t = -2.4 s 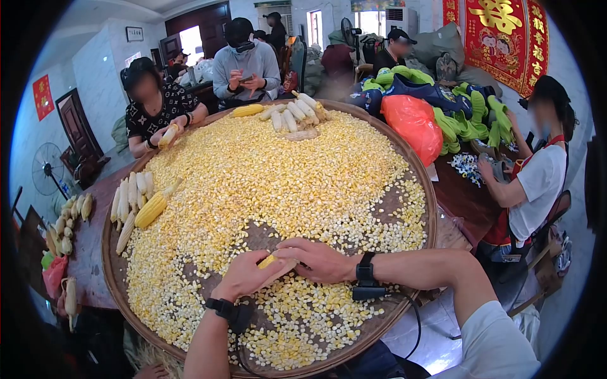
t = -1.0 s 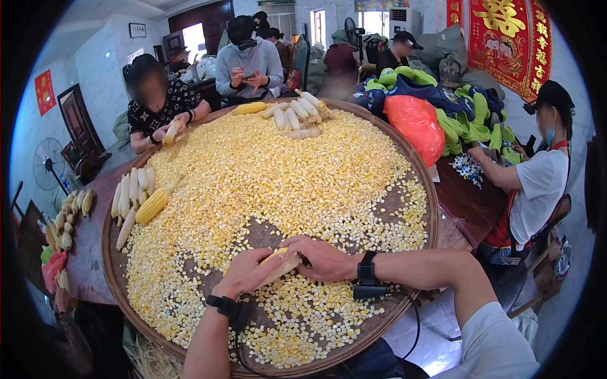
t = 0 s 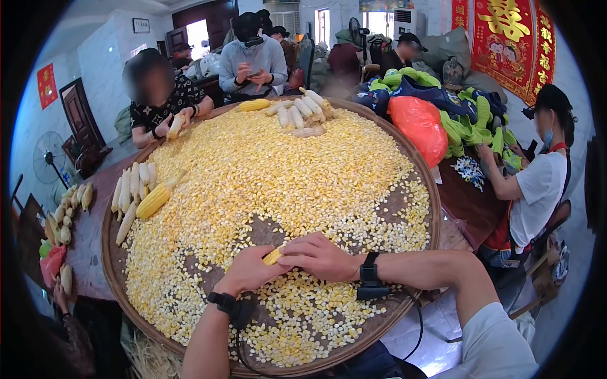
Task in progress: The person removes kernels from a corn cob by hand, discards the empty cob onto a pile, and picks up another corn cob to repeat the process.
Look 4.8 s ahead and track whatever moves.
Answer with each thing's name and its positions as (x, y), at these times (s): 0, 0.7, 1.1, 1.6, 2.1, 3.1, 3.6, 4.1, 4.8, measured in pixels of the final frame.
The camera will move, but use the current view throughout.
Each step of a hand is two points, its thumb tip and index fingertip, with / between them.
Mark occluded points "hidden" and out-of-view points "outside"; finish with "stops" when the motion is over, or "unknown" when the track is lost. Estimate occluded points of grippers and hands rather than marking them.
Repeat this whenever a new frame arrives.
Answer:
right hand: (299, 266)/(282, 261) (300, 269)/(281, 264) (299, 267)/(281, 261) (300, 264)/(282, 258) (300, 265)/(282, 259) (302, 262)/(282, 256) (302, 263)/(280, 246) stops

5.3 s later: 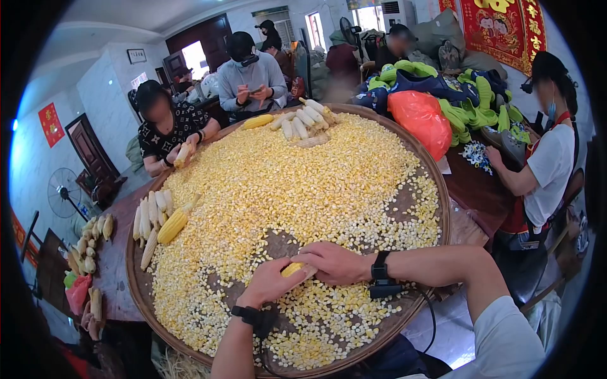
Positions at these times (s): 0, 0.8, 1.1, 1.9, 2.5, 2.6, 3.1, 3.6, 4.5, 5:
right hand: (318, 271)/(294, 260) (315, 274)/(297, 257) (315, 275)/(296, 254) (313, 257)/(305, 249) (307, 259)/(307, 256) (308, 256)/(308, 256) (309, 255)/(308, 254) (307, 263)/(302, 254) (310, 271)/(297, 262) (309, 270)/(301, 260)

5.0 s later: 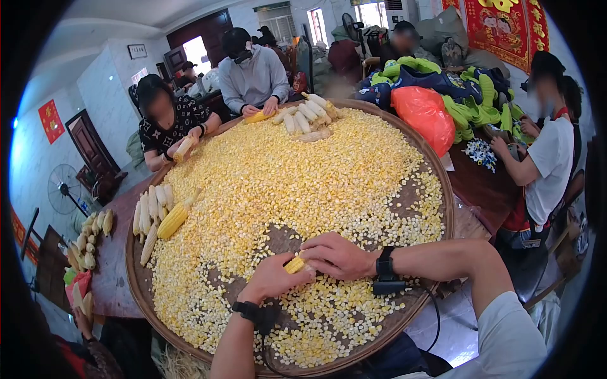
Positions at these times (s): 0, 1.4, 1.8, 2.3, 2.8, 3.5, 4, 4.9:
right hand: (312, 266)/(304, 255) (312, 262)/(303, 240) (312, 262)/(303, 240) (312, 262)/(302, 245) stops

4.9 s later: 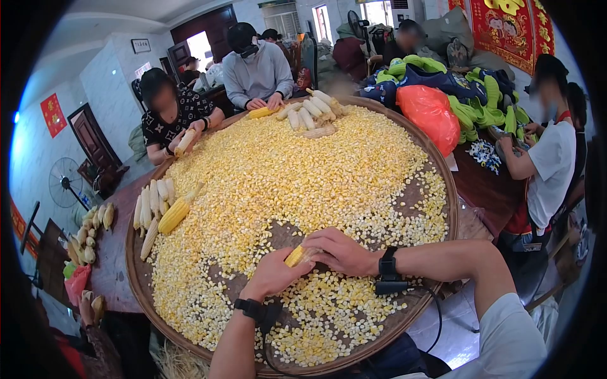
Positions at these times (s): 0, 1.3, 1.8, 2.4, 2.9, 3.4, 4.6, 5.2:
right hand: (314, 260)/(305, 245) (315, 261)/(304, 248) (314, 262)/(305, 251) (314, 262)/(305, 251) (313, 262)/(304, 251) (314, 264)/(306, 253) (320, 264)/(306, 261) (323, 256)/(304, 250)

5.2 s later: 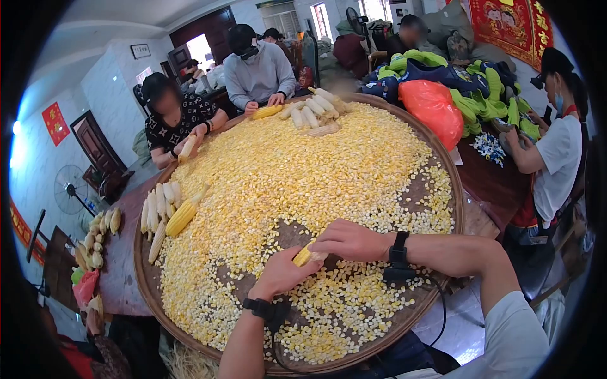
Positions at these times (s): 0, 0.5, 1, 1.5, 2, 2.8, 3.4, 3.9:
right hand: (331, 254)/(312, 248) (329, 252)/(311, 247) (327, 253)/(309, 245) (322, 266)/(309, 249) (322, 264)/(309, 247) (322, 261)/(310, 238) stops

